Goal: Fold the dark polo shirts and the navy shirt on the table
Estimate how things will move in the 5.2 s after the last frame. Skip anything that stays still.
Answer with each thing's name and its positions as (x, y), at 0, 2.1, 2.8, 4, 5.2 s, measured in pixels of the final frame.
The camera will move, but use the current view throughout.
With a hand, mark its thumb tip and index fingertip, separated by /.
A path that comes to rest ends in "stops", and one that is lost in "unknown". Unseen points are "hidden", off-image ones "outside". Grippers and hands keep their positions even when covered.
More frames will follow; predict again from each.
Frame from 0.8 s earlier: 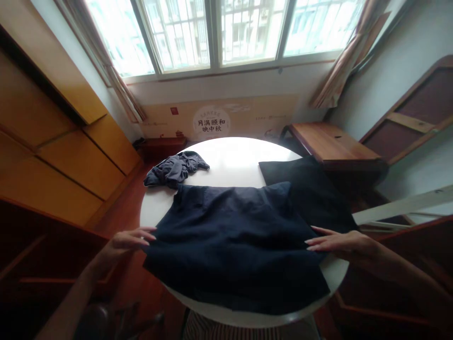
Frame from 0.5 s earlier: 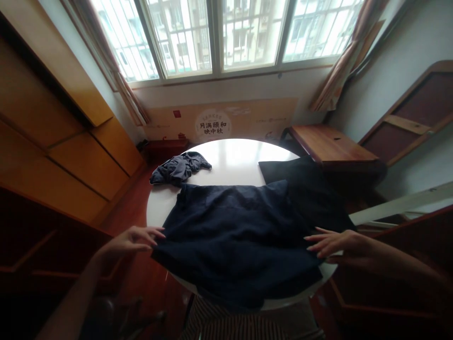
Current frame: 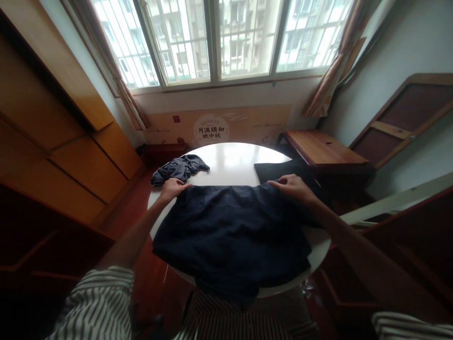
navy shirt: (231, 234) (230, 217) (228, 201) (228, 213) (218, 186)
left hand: (192, 185)/(184, 187) (189, 171)/(187, 169) (186, 226)/(194, 217) (188, 213)/(189, 213) (158, 150)/(159, 153)

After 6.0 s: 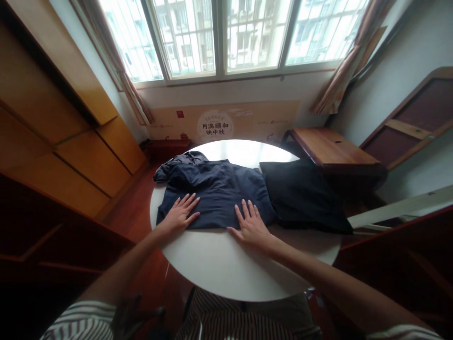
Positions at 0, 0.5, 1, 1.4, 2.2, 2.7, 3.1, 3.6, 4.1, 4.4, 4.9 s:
navy shirt: (217, 195) (217, 197) (215, 221) (213, 216) (216, 219) (217, 218) (218, 221) (218, 219) (214, 214) (213, 214) (215, 222)
left hand: (199, 216)/(201, 200) (162, 224)/(179, 219) (166, 209)/(169, 208) (184, 179)/(182, 177) (176, 178)/(172, 180) (180, 174)/(176, 177) (215, 193)/(220, 184) (204, 185)/(207, 176) (167, 191)/(164, 186) (163, 207)/(152, 210) (164, 200)/(159, 198)
right hand: (229, 229)/(236, 207) (269, 221)/(260, 216) (240, 241)/(244, 239) (202, 231)/(197, 215) (247, 186)/(251, 184) (255, 182)/(256, 182) (220, 197)/(223, 185) (218, 202)/(224, 187) (218, 272)/(212, 239) (217, 250)/(213, 236) (220, 178)/(221, 177)

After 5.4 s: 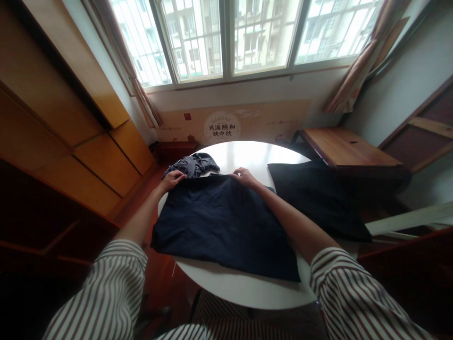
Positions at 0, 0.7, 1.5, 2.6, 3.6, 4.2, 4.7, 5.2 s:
navy shirt: (222, 224) (221, 223) (224, 220) (222, 222) (250, 222) (259, 228) (253, 223) (231, 230)
left hand: (187, 178)/(185, 180) (176, 172)/(177, 176) (178, 195)/(174, 190) (169, 226)/(166, 233) (254, 238)/(266, 211) (249, 214)/(252, 211) (233, 184)/(228, 181) (202, 193)/(200, 193)
right hand: (231, 175)/(231, 177) (223, 214)/(221, 202) (262, 184)/(263, 180) (213, 195)/(211, 187) (241, 185)/(234, 191) (277, 197)/(288, 174) (270, 273)/(256, 246) (245, 282)/(240, 260)

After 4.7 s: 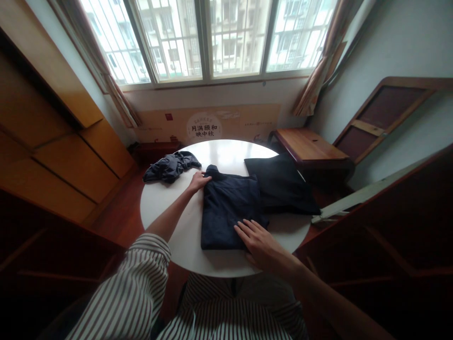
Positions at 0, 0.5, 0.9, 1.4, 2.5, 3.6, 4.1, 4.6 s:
navy shirt: (231, 210) (212, 218) (213, 218) (213, 219) (212, 220) (216, 217) (216, 217) (216, 222)
left hand: (213, 178)/(209, 176) (185, 187)/(183, 188) (191, 180)/(188, 176) (193, 178)/(191, 176) (204, 183)/(207, 177) (227, 187)/(226, 185) (225, 181)/(227, 179) (214, 196)/(216, 188)
right hand: (245, 248)/(234, 228) (224, 258)/(220, 241) (233, 233)/(234, 216) (223, 213)/(224, 209) (231, 235)/(232, 213) (188, 277)/(175, 246) (188, 278)/(175, 246) (220, 218)/(218, 199)

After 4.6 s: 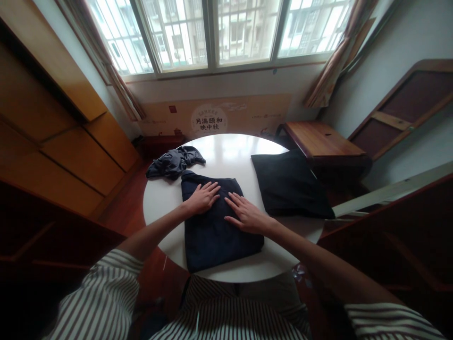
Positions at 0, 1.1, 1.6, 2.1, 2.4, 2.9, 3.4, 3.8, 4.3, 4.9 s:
navy shirt: (221, 222) (221, 219) (230, 200) (297, 181) (297, 185) (294, 186) (290, 186) (291, 182) stops
left hand: (218, 194)/(221, 186) (201, 239)/(193, 238) (217, 223)/(212, 206) (279, 196)/(277, 191) (279, 198)/(273, 208) (264, 156)/(259, 158) (284, 176)/(280, 165) (292, 217)/(298, 199) (290, 217)/(300, 209) (187, 171)/(180, 159)
right hand: (225, 219)/(223, 198) (221, 185)/(228, 183) (231, 168)/(234, 167) (303, 146)/(307, 151) (300, 164)/(304, 162) (295, 158)/(298, 153) (284, 163)/(282, 155) (270, 165)/(270, 159) (250, 166)/(253, 155) (232, 190)/(236, 189)

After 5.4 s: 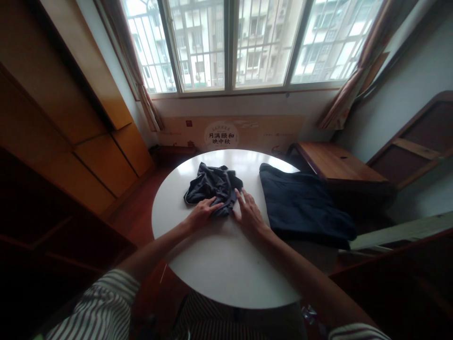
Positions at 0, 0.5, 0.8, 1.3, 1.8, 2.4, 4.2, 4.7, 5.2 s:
dark grey polo shirt: (214, 187) (225, 203) (219, 203) (215, 204) (215, 208) (214, 208) (207, 93) (222, 171) (233, 228)
left hand: (212, 213)/(223, 203) (209, 208)/(211, 201) (175, 183)/(177, 188) (209, 201)/(210, 196) (232, 189)/(240, 187) (233, 192)/(234, 190) unknown
right hand: (237, 209)/(234, 190) (243, 214)/(228, 199) (246, 215)/(234, 196) (242, 216)/(234, 202) (241, 209)/(237, 214) (244, 206)/(235, 202) (320, 78)/(313, 91) unknown

